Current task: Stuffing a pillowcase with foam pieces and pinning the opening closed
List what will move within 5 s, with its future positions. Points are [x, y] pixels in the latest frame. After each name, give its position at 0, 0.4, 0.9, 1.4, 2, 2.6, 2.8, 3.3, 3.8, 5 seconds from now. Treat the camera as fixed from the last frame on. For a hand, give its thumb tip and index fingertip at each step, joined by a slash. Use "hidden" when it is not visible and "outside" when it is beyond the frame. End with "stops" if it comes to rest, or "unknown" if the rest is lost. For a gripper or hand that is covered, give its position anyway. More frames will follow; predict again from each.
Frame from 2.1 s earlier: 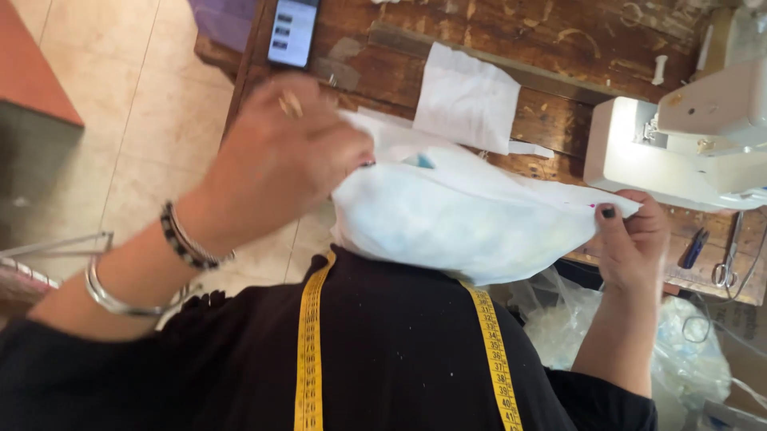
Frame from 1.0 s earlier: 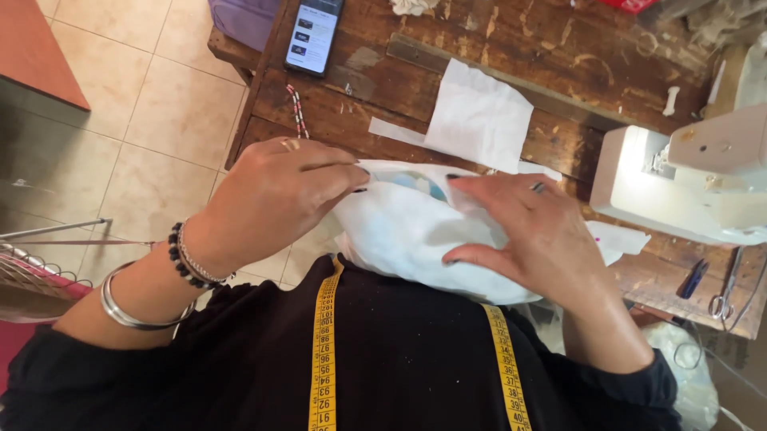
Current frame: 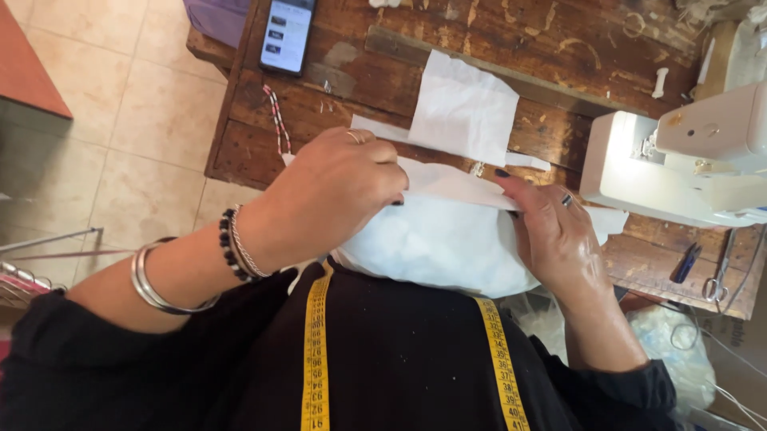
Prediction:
white foam-stuffed pillowcase: [441, 233] [442, 231] [438, 228] [432, 222] [436, 229] [459, 219] [457, 219] [459, 222] [449, 221] [460, 227]
left hand: [402, 193]/[378, 198] [347, 184]/[373, 205] [396, 216]/[399, 220] [373, 225]/[378, 220] [410, 207]/[414, 189] [405, 186]/[427, 190] [399, 183]/[426, 188] [421, 200]/[427, 201] [406, 212]/[421, 209] [425, 197]/[435, 195]
right hand: [517, 208]/[507, 181] [530, 207]/[513, 202] [452, 236]/[453, 183] [436, 215]/[435, 198] [451, 215]/[447, 205] [531, 236]/[528, 207] [533, 227]/[530, 204] [539, 217]/[545, 207] [453, 210]/[465, 197] [594, 236]/[600, 226]

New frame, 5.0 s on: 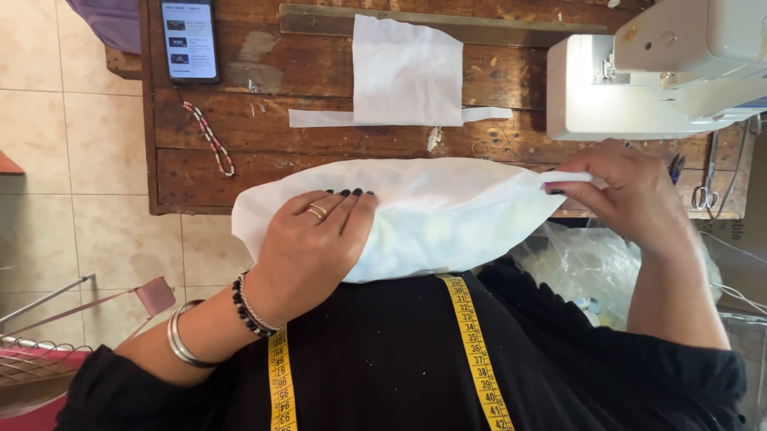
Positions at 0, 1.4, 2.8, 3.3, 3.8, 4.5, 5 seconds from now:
white foam-stuffed pillowcase: [407, 219] [429, 200] [425, 198] [420, 196] [416, 192] [410, 201] [401, 215]
metallic pin holder with pins: hidden [482, 164] [483, 94] [486, 108] [486, 108] [480, 122] [465, 126]
left hand: [356, 202]/[366, 197] [370, 244]/[377, 227] [376, 229]/[378, 214] [368, 224]/[376, 213] [367, 220]/[374, 210] [364, 218]/[372, 210] [356, 211]/[365, 205]
right hand: [554, 191]/[559, 179] [481, 189]/[481, 159] [482, 120]/[473, 105] [497, 116]/[492, 97] [496, 122]/[497, 113] [498, 136]/[497, 131] [575, 111]/[559, 91]

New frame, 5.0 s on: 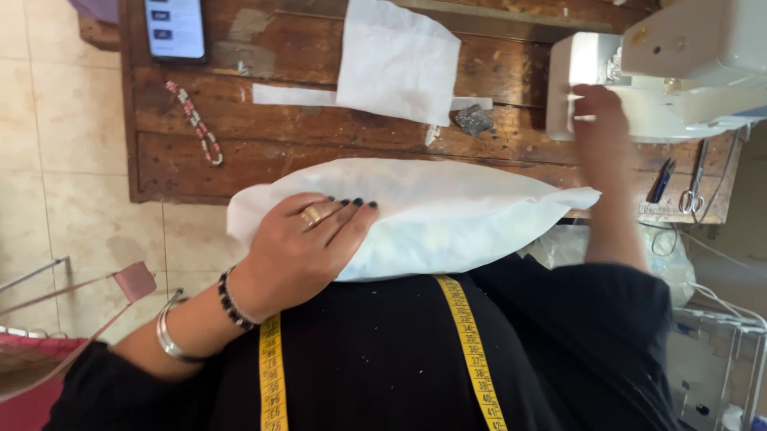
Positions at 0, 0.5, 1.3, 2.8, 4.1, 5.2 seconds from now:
white foam-stuffed pillowcase: [407, 218] [391, 226] [387, 220] [411, 215] [452, 219] [470, 202]
left hand: [360, 212]/[370, 206] [356, 206]/[362, 207] [346, 212]/[357, 214] [355, 204]/[376, 201] [402, 199]/[414, 142] [395, 165]/[399, 160]
right hand: [580, 111]/[565, 89] [409, 227]/[408, 224] [406, 206]/[407, 211] [552, 196]/[558, 172] [513, 181]/[504, 143] [443, 150]/[452, 140]

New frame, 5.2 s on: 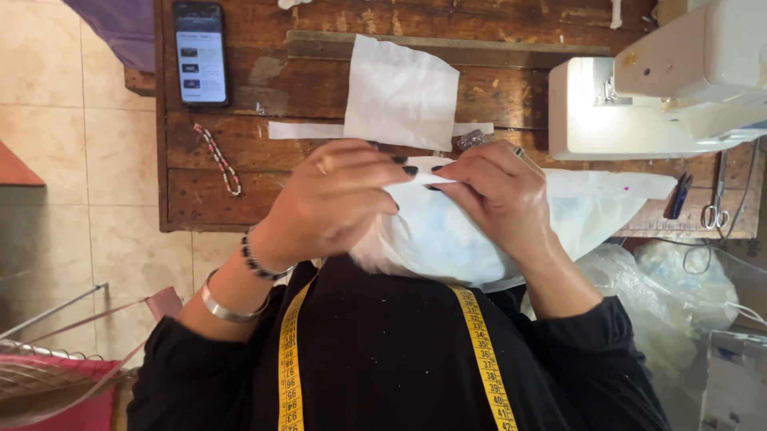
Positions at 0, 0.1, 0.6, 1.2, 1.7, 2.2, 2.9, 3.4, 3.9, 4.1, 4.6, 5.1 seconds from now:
white foam-stuffed pillowcase: [461, 227] [468, 227] [497, 231] [479, 227] [471, 224] [480, 228] [495, 238] [506, 237] [507, 232] [511, 239] [502, 238] [492, 236]
left hand: [388, 196]/[392, 191] [388, 213]/[407, 152] [403, 183]/[430, 177] [399, 200]/[411, 199] [397, 197]/[397, 197] [410, 190]/[412, 184] [396, 186]/[401, 180] [396, 195]/[398, 186] [380, 192]/[385, 185] [384, 192]/[388, 187] [378, 193]/[385, 186] [376, 196]/[381, 188]
right hand: [435, 180]/[444, 170] [436, 181]/[445, 173] [494, 187]/[484, 161] [499, 168]/[474, 160] [435, 177]/[440, 171] [481, 173]/[473, 164] [561, 176]/[569, 173] [634, 194]/[627, 190] [642, 194]/[651, 181] [582, 218]/[590, 200] [570, 203]/[572, 197] [534, 192]/[566, 178]

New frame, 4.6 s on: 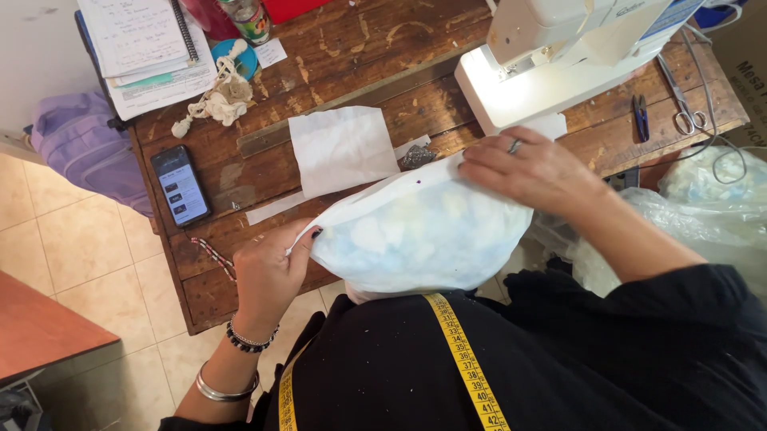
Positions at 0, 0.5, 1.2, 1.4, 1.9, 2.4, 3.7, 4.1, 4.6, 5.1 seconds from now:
white foam-stuffed pillowcase: [425, 227] [422, 230] [388, 208] [389, 216] [387, 203] [383, 206] [355, 225] [364, 226] [381, 224] [379, 233]
metallic pin holder with pins: [416, 157] [416, 157] [416, 157] [416, 157] [423, 150] [440, 159] [431, 165] [426, 169] [433, 172] hidden
purple-headed sewing pin: [418, 182] [420, 183] [399, 196] [401, 212] [393, 199] [386, 195] [353, 206] [361, 207] [377, 202] [377, 198]
left hand: [312, 232]/[316, 225] [309, 235]/[312, 228] [309, 254]/[313, 248] [315, 269]/[312, 266] [299, 257]/[306, 250] [301, 256]/[303, 245] [286, 251]/[297, 247] [295, 252]/[300, 248] [297, 250]/[305, 241] [300, 237]/[310, 225]
right hand: [464, 175]/[466, 170] [444, 180]/[469, 156] [481, 101]/[479, 100] [480, 131]/[466, 131] [439, 152]/[437, 150] [458, 164]/[460, 165] [445, 167]/[454, 164] [446, 172]/[447, 168] [463, 168]/[458, 163] [583, 83]/[575, 70]

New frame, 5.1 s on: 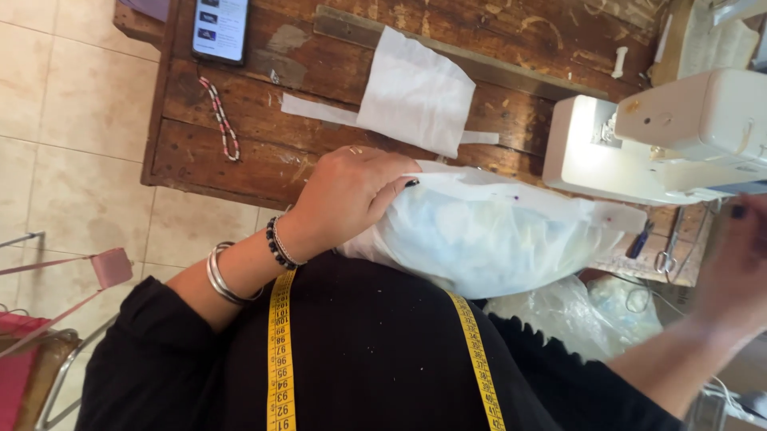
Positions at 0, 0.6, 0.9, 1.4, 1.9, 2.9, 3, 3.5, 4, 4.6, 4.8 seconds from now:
white foam-stuffed pillowcase: [491, 231] [470, 236] [462, 230] [453, 231] [444, 230] [443, 226] [445, 226] [456, 218] [488, 235] [499, 264] [498, 262]
purple-headed sewing pin: [515, 198] hidden hidden hidden hidden hidden hidden hidden [539, 196] [552, 215] hidden
left hand: [402, 180]/[415, 174] [413, 175]/[420, 170] [428, 178]/[435, 165] [417, 173]/[418, 172] [414, 170]/[413, 168] [409, 172]/[424, 174] [418, 166]/[435, 164] [434, 169]/[438, 153] [424, 175]/[433, 154] [430, 192]/[453, 162] [540, 223]/[567, 202]
right hand: [723, 210]/[730, 197] [462, 188]/[466, 177] [471, 184]/[479, 179] [512, 171]/[495, 171] [450, 186]/[448, 190] [445, 175]/[444, 179] [448, 175]/[448, 178] [451, 177]/[465, 166] [566, 211]/[569, 199] [572, 235]/[589, 212] [570, 232]/[586, 219]

